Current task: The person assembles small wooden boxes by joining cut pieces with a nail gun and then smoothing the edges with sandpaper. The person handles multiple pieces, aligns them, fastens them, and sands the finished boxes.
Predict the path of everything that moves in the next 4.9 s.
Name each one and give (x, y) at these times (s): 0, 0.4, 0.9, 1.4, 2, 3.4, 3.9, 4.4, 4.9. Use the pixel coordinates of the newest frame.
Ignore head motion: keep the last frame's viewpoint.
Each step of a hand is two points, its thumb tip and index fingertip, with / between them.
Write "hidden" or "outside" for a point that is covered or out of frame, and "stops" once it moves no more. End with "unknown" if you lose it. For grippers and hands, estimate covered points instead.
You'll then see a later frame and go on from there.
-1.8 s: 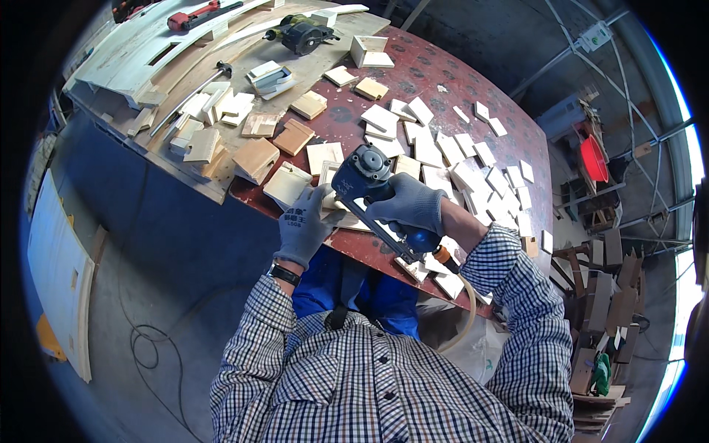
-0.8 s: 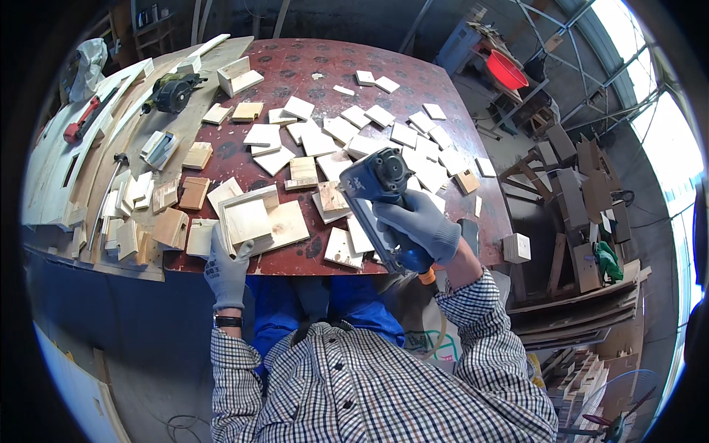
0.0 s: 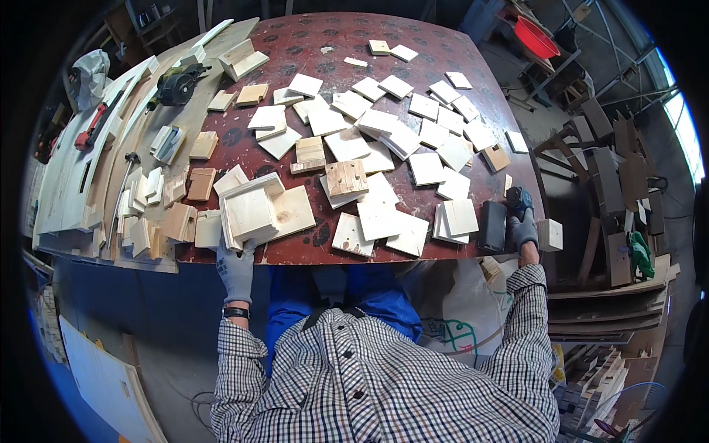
square plywood piece: (380, 219) (380, 219) (380, 219) (374, 213) (379, 201) (385, 235) (362, 255) (369, 258) (369, 261)
right hand: (511, 215)/(523, 205) (505, 214)/(519, 207) (498, 206)/(516, 197) (358, 237)/(382, 200) (420, 218)/(417, 198) (423, 245)/(419, 222) (406, 225)/(394, 209) (413, 219)/(389, 223) (408, 218)/(388, 232)

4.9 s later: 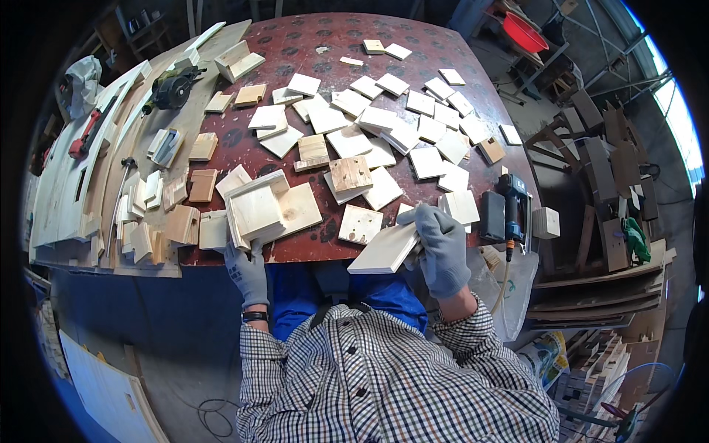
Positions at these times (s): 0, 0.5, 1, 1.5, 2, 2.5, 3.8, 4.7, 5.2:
blue pneumatic nail gun: (514, 208) (514, 208) (514, 208) (514, 208) (514, 208) (514, 208) (514, 208) (528, 194) (565, 198)
block of stacked plywood squares: (257, 212) (257, 212) (257, 212) (257, 212) (257, 212) (257, 212) (277, 208) (255, 215) (253, 217)
square plywood piece: (384, 250) (369, 250) (266, 213) (259, 213) (256, 206) (253, 208) (246, 210) (260, 207) (261, 209)
left hand: (259, 240)/(239, 233) (260, 239)/(241, 231) (265, 236)/(246, 226) (264, 238)/(244, 229) (261, 237)/(247, 232) (249, 227)/(229, 205) (251, 234)/(236, 201) (270, 230)/(237, 192) (268, 229)/(236, 194)
right hand: (420, 207)/(401, 222) (369, 212)/(375, 220) (247, 178)/(278, 182) (259, 196)/(268, 172) (264, 229)/(257, 209) (270, 234)/(254, 211) (538, 252)/(543, 248) (523, 194)/(523, 196) (571, 206)/(567, 204)

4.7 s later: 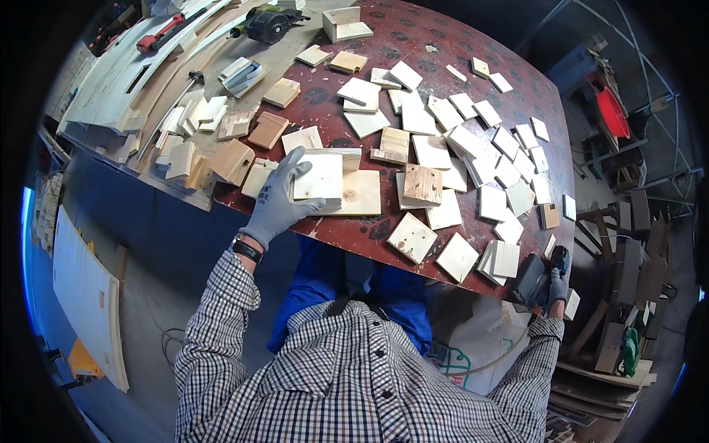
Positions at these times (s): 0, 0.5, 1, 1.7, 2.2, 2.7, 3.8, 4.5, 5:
blue pneumatic nail gun: (559, 269) (603, 296) (385, 178) (364, 168) (370, 168) (341, 189) (559, 262) (555, 268) (551, 279)
block of stacked plywood squares: (319, 186) (318, 187) (322, 183) (325, 184) (328, 183) (314, 190) (335, 176) (330, 181) (318, 183)
left hand: (320, 203)/(302, 152) (319, 202)/(301, 153) (321, 197)/(302, 146) (325, 203)/(310, 153) (327, 202)/(315, 162) (333, 200)/(310, 152) (332, 204)/(328, 146) (331, 194)/(317, 146) (298, 210)/(283, 160)
right hand: (553, 266)/(552, 267) (598, 300)/(594, 297) (378, 180)/(386, 188) (361, 174)/(377, 184) (364, 171)/(377, 181) (335, 205)/(349, 206) (548, 270)/(563, 261) (551, 275)/(568, 271) (327, 215)/(348, 156)

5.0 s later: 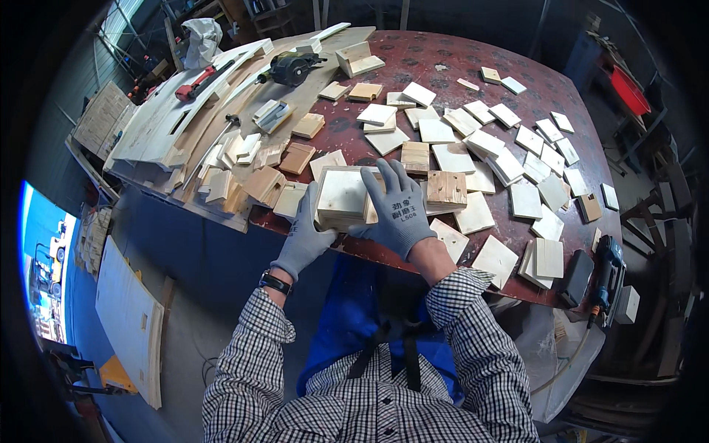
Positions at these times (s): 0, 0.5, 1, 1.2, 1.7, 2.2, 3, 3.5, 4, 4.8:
block of stacked plywood squares: (343, 197) (339, 201) (346, 206) (356, 207) (377, 287) (404, 318) (391, 305) (348, 321) (369, 335) (369, 312)
square plywood piece: (342, 190) (338, 194) (345, 201) (356, 203) hidden hidden hidden hidden hidden hidden
dark gray sanding block: (576, 278) (576, 278) (576, 278) (576, 278) (576, 278) (576, 278) (576, 278) (579, 267) (602, 265) (424, 292)
left hand: (331, 229)/(313, 182) (327, 227)/(322, 186) (337, 230)/(322, 187) (335, 230)/(321, 187) (336, 313)/(338, 267) (390, 329)/(393, 301) (353, 304)/(381, 293) (300, 318)/(342, 295) (361, 375)/(368, 297) (330, 311)/(372, 290)
right hand: (356, 230)/(369, 169) (345, 219)/(336, 178) (347, 232)/(341, 196) (352, 236)/(353, 190) (368, 317)/(386, 266) (414, 365)/(479, 295) (386, 328)/(437, 293) (568, 273)/(590, 267) (598, 273)/(618, 267) (409, 311)/(431, 273)

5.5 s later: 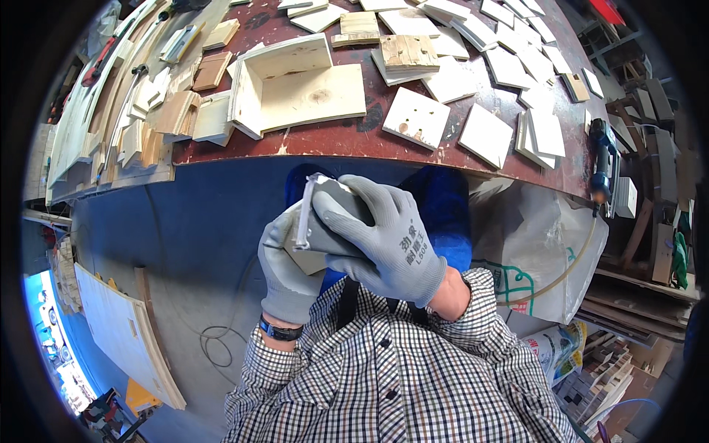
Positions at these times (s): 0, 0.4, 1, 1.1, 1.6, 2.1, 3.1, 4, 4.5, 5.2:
block of stacked plywood squares: (310, 241) (314, 228) (297, 228) (287, 219) (305, 244) (298, 255) (301, 242) (336, 264) (328, 241) (305, 224)
dark gray sanding block: (330, 217) (349, 209) (355, 235) (383, 235) (378, 188) (382, 186) (390, 229) (382, 200) (401, 235) (352, 228)
left hand: (281, 214)/(315, 199) (280, 207)/(314, 191) (254, 227)/(291, 202) (238, 229)/(278, 203) (252, 242)/(300, 210) (237, 249)/(305, 210) (238, 237)/(294, 200) (357, 304)/(306, 221) (342, 272)/(327, 258) (343, 267)/(323, 255)
right hand: (342, 265)/(326, 211) (357, 246)/(347, 196) (357, 274)/(351, 213) (377, 273)/(374, 215) (353, 222)/(366, 159) (372, 216)/(381, 155) (398, 236)/(387, 184) (381, 227)/(382, 167) (397, 266)/(408, 193) (351, 273)/(360, 189)

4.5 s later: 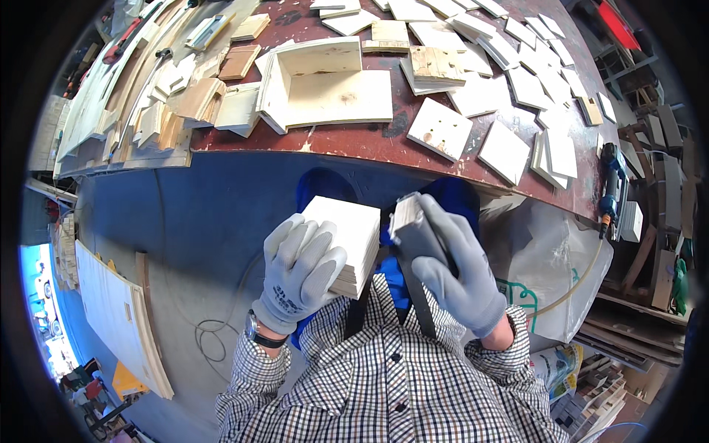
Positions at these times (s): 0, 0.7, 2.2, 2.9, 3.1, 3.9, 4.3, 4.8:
block of stacked plywood squares: (341, 241) (321, 222) (321, 221) (323, 229) (328, 227) (330, 252) (329, 250) (346, 265)
dark gray sanding block: (420, 236) (373, 222) (365, 266) (399, 210) (349, 245) (416, 208) (412, 218) (394, 205)
left hand: (352, 274)/(340, 258) (355, 268)/(338, 254) (341, 261)/(317, 241) (342, 255)/(284, 204) (350, 248)/(313, 204) (329, 269)/(311, 221) (337, 288)/(299, 219) (346, 311)/(321, 228)
right hand: (412, 269)/(426, 198) (366, 272)/(383, 189) (355, 316)/(357, 246) (381, 251)/(409, 181) (354, 287)/(332, 241) (407, 240)/(408, 188) (409, 251)/(408, 198) (394, 243)/(386, 188)

